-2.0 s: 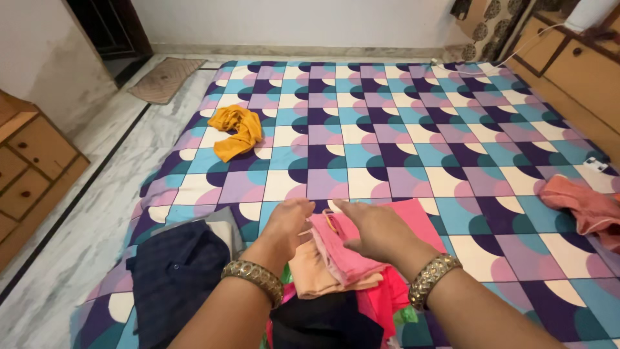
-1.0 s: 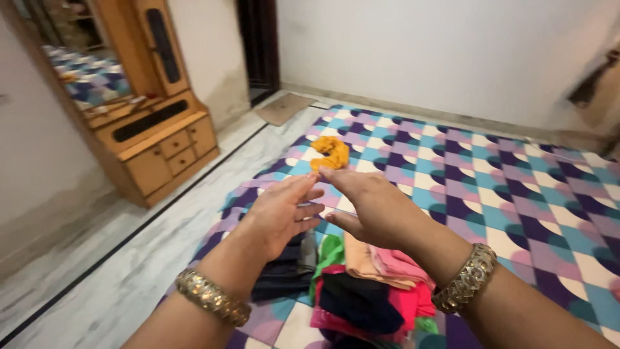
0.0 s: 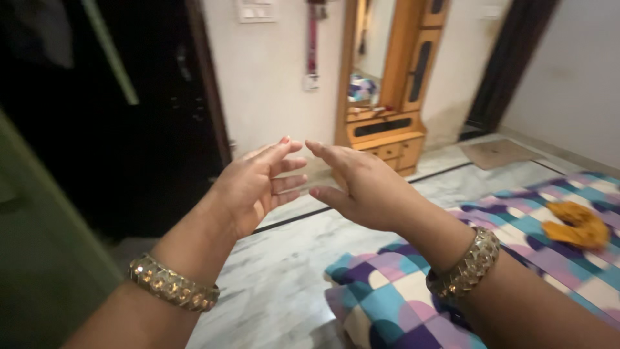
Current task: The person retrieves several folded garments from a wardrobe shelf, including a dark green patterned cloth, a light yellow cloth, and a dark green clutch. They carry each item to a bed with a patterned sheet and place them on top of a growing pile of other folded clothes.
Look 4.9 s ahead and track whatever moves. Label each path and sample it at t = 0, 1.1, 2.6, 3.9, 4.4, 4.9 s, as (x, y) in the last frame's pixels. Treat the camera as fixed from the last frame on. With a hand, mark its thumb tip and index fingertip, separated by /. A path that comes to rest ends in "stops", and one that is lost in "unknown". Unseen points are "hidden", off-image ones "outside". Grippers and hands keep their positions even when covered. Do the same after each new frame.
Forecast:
left hand: (285, 140)/(302, 148) outside unknown
right hand: (315, 195)/(310, 143) outside outside outside outside outside

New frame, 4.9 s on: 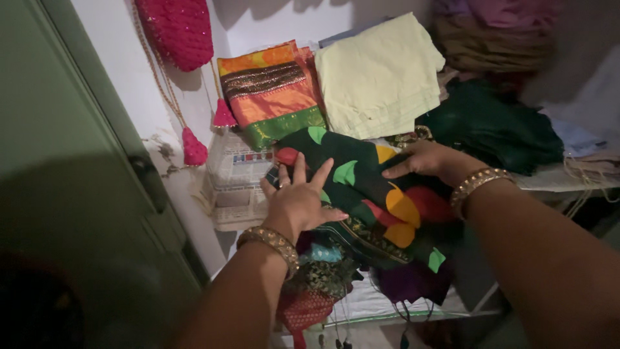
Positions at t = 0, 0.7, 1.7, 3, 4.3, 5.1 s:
dark green leaf-patterned cloth: (363, 194) (369, 194) (375, 206) (454, 263) outside hidden
left hand: (345, 219)/(329, 160) (343, 221)/(330, 157) (342, 201)/(332, 159) (418, 222)/(445, 172) outside unknown
right hand: (387, 178)/(386, 167) (381, 182)/(370, 167) (385, 168)/(380, 168) (500, 236)/(446, 173) unknown

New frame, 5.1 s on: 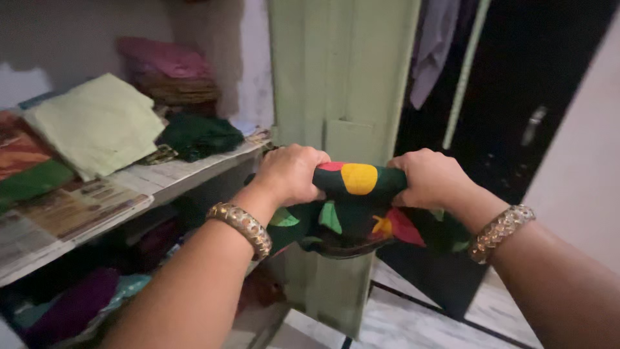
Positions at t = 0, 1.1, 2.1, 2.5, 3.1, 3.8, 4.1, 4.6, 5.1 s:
dark green leaf-patterned cloth: (354, 206) outside hidden hidden hidden hidden hidden hidden hidden
left hand: (320, 197)/(326, 171) (527, 280)/(551, 251) unknown
right hand: (398, 204)/(389, 177) outside unknown

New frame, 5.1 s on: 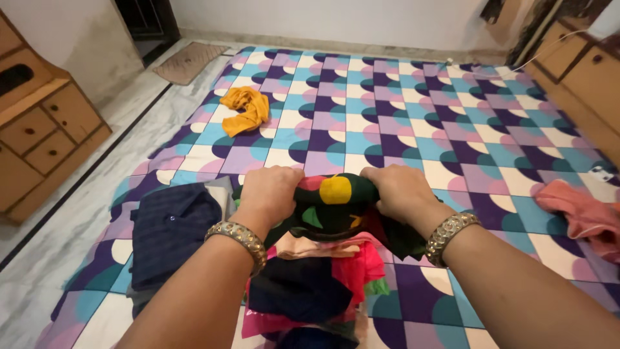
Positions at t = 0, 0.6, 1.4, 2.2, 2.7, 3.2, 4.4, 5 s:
dark green leaf-patterned cloth: (332, 206) (317, 186) (311, 222) stops
left hand: (288, 196)/(296, 184) (282, 185)/(285, 180) (290, 248)/(291, 241) (278, 266)/(288, 247) (285, 254)/(299, 234) (295, 258)/(309, 215) (287, 228)/(304, 188) (138, 289)/(147, 228)
right hand: (383, 201)/(366, 182) (344, 187)/(334, 173) (336, 253)/(324, 230) (350, 253)/(327, 232) (351, 249)/(331, 222) (366, 234)/(348, 209) (399, 208)/(377, 183) (260, 240)/(224, 207)

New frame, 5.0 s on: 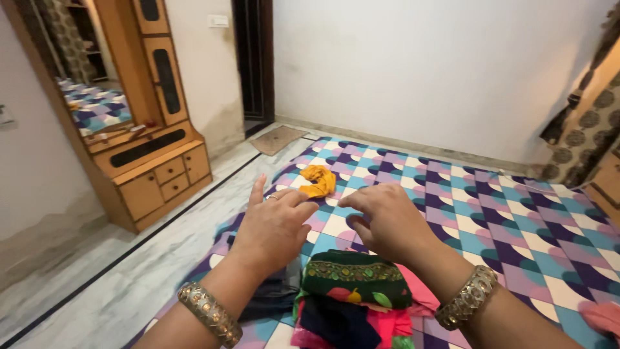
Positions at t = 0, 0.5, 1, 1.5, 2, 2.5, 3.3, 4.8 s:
left hand: (306, 231)/(314, 211) (211, 238)/(220, 213) (21, 293)/(28, 259) outside outside unknown
right hand: (351, 223)/(342, 208) (249, 220)/(231, 199) (72, 269)/(45, 242) outside outside outside unknown

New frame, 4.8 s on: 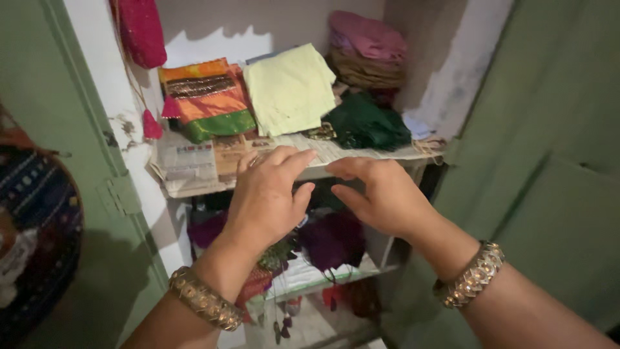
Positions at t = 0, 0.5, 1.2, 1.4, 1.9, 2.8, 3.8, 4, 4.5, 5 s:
light yellow folded cloth: (289, 89) (289, 89) (289, 89) (289, 89) (288, 88) (294, 101) (296, 142) (295, 143) (296, 130) (298, 113)
blue-grey folded garment: (263, 57) (263, 57) (263, 57) (263, 57) (263, 57) (280, 60) (292, 91) stops
left hand: (311, 188)/(314, 153) (290, 129)/(288, 75) (281, 96)/(261, 55) (281, 97)/(259, 62) (283, 110)/(255, 80) (276, 103)/(265, 113) (274, 123)/(270, 118) (273, 131)/(267, 130) (276, 140)/(254, 128) (283, 120)/(280, 120)
right hand: (336, 192)/(331, 167) (310, 134)/(317, 91) (308, 107)/(328, 70) (308, 106)/(329, 75) (304, 108)/(325, 78) (316, 95)/(341, 81) (324, 134)/(333, 138) (323, 139)/(347, 122) (293, 185)/(284, 132) (298, 136)/(292, 124)

